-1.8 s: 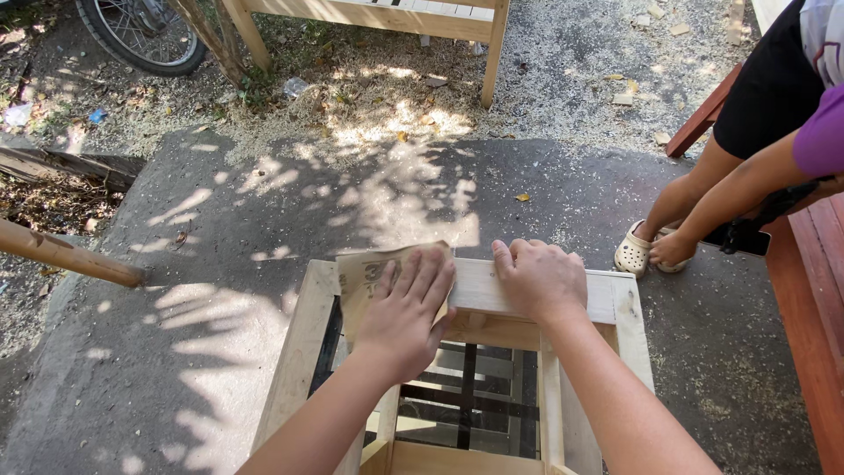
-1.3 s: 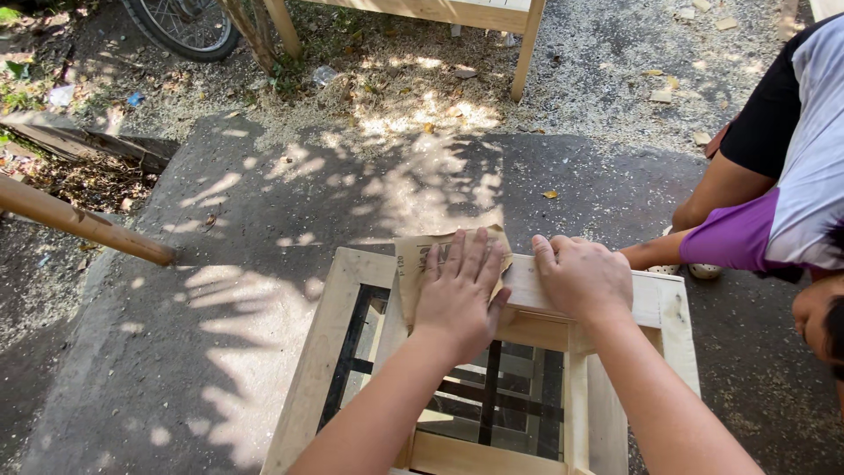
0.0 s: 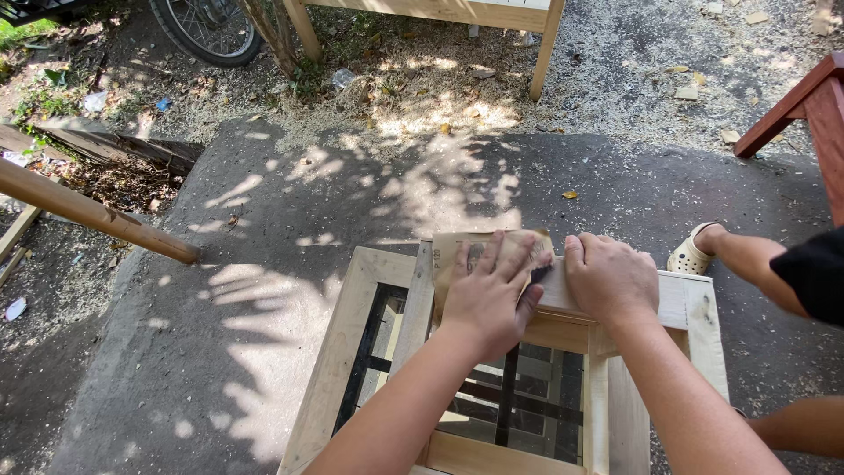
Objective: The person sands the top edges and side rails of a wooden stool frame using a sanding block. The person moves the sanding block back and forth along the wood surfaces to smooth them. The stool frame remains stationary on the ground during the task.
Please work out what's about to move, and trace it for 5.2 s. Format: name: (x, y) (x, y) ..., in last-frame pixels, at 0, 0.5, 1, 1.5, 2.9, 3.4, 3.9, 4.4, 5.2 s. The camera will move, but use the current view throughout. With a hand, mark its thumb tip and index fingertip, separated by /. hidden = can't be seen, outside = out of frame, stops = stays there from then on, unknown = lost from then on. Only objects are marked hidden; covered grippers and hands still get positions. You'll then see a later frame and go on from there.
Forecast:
tan sandpaper sheet: (485, 264) (482, 269) (498, 263) (490, 244) (469, 241) (403, 235) (415, 239) (414, 238) (404, 238)
left hand: (538, 285)/(544, 245) (534, 306)/(545, 268) (561, 291)/(567, 245) (549, 249)/(545, 219) (530, 245)/(524, 211) (449, 250)/(438, 208) (464, 265)/(458, 221) (463, 261)/(460, 216) (450, 264)/(444, 224)
right hand: (573, 238)/(578, 251) (595, 258)/(601, 266) (587, 250)/(594, 261) (592, 246)/(591, 257) (587, 252)/(590, 263) (582, 255)/(588, 269) stops

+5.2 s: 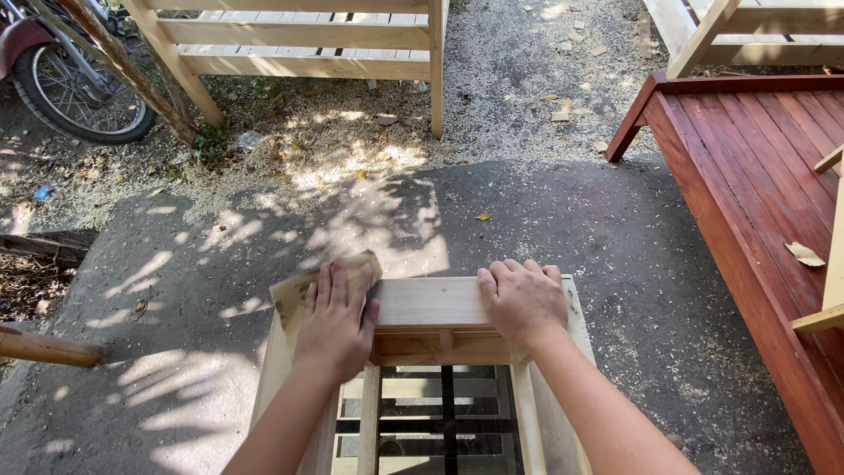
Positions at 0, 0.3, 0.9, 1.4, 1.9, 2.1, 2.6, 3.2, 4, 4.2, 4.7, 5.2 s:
tan sandpaper sheet: (323, 290) (322, 321) (315, 348) (327, 319) (348, 305) (350, 288) (407, 287) (473, 278) (357, 269) (274, 307) (330, 301) (335, 293)
left hand: (373, 306)/(361, 268) (373, 338)/(352, 292) (367, 365)/(353, 317) (377, 339)/(368, 292) (400, 322)/(403, 279) (400, 299)/(403, 264) (457, 296)/(458, 261) (527, 290)/(526, 254) (394, 263)/(384, 240) (339, 303)/(334, 267) (351, 300)/(329, 265) (362, 300)/(340, 264)
right hand: (484, 272)/(494, 284) (484, 273)/(493, 282) (483, 271)/(495, 281) (484, 270)/(496, 281) (483, 272)/(495, 284) (481, 270)/(492, 283) (536, 280)/(536, 261) (546, 267)/(542, 255) (484, 289)/(495, 256) (462, 290)/(471, 258) (399, 289)/(409, 266) (393, 292)/(406, 271)

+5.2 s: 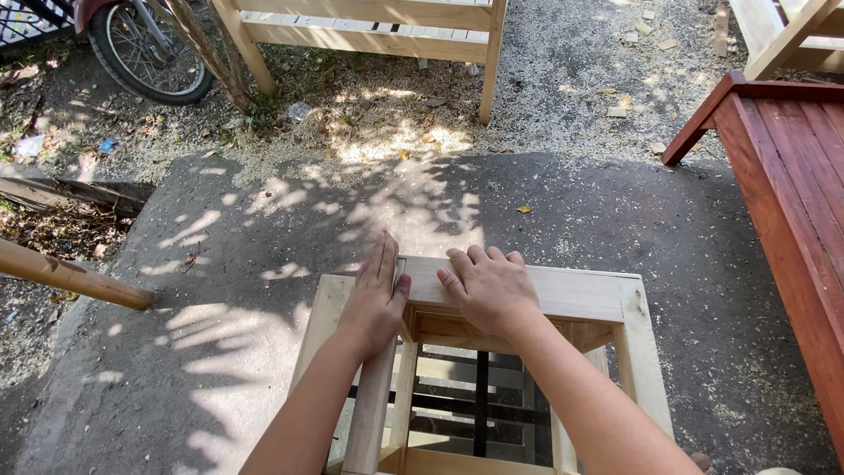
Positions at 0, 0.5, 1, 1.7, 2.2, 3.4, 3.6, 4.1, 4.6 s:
tan sandpaper sheet: (382, 267) (390, 268) (353, 319) (378, 286) (394, 266) (362, 311) (400, 249) (400, 258) (388, 313)
left hand: (409, 276)/(389, 239) (415, 267)/(394, 232) (418, 309)/(397, 268) (419, 260)/(394, 231) (420, 268)/(395, 238) (418, 309)/(400, 268) (427, 248)/(404, 214) (422, 259)/(402, 226) (409, 325)/(392, 282)

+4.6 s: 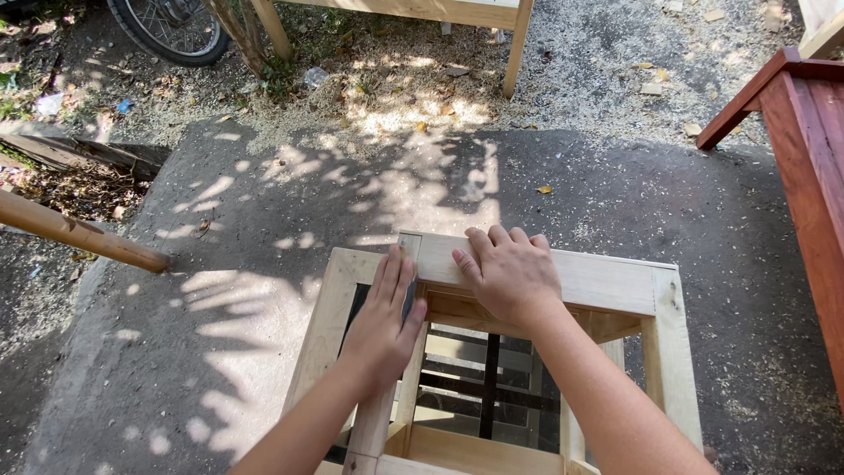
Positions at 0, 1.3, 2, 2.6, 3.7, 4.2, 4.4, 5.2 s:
tan sandpaper sheet: (398, 290) (402, 272) (408, 255) hidden (369, 351) (372, 367) (389, 303) (399, 232)
left hand: (420, 304)/(404, 258) (423, 278)/(407, 237) (432, 260)/(415, 219) (432, 276)/(412, 236) (425, 375)/(419, 322) (431, 389)/(424, 332) (442, 308)/(430, 259) (453, 228)/(434, 189)
right hand: (457, 252)/(473, 234) (455, 256)/(473, 238) (458, 251)/(473, 234) (470, 247)/(484, 212) (491, 378)/(509, 405) (494, 391)/(512, 414) (496, 395)/(511, 420) (493, 396)/(508, 426)

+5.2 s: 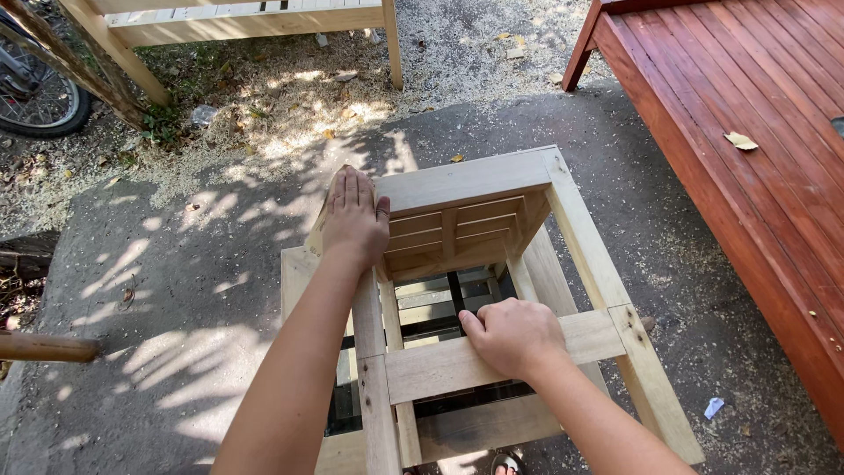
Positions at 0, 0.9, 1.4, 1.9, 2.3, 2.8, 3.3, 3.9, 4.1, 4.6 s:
tan sandpaper sheet: (339, 214) (342, 268) (338, 286) (345, 292) (344, 212) (341, 281) (343, 326) (348, 319) (344, 260) (347, 316)
left hand: (386, 194)/(358, 168) (394, 262)/(370, 225) (394, 288)/(374, 249) (406, 295)/(382, 252) (390, 201)/(364, 174) (389, 281)/(363, 245) (396, 340)/(373, 295) (398, 329)/(371, 283) (390, 261)/(366, 228) (402, 325)/(377, 280)
right hand: (464, 312)/(485, 336) (466, 280)/(476, 265) (460, 229)/(469, 168) (471, 240)/(468, 177) (471, 241)/(474, 179) (449, 205)/(450, 171) (449, 198)/(444, 172) (452, 193)/(451, 169) stops

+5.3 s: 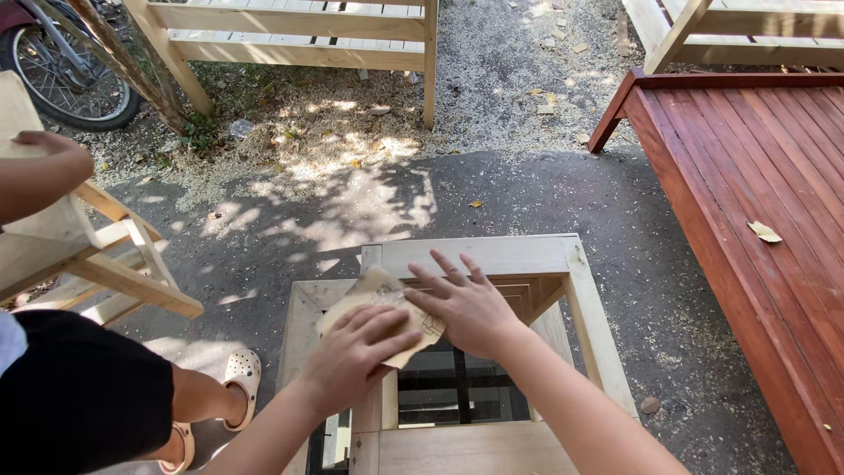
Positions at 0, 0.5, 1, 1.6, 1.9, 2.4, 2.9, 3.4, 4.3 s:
tan sandpaper sheet: (382, 314) (345, 297) (362, 302) (355, 334) (358, 277) (360, 335) (356, 336) (358, 293) (364, 325)
left hand: (398, 366)/(421, 328) (391, 337)/(371, 281) (406, 342)/(402, 292) (398, 378)/(380, 322) (398, 302)/(377, 263) (395, 378)/(371, 330) (392, 380)/(366, 329) (393, 329)/(368, 287) (392, 370)/(364, 314)
right hand: (443, 316)/(407, 290) (403, 339)/(389, 302) (479, 240)/(486, 231) (476, 235)/(483, 239) (474, 236)/(481, 240) (472, 238)/(481, 245) stops

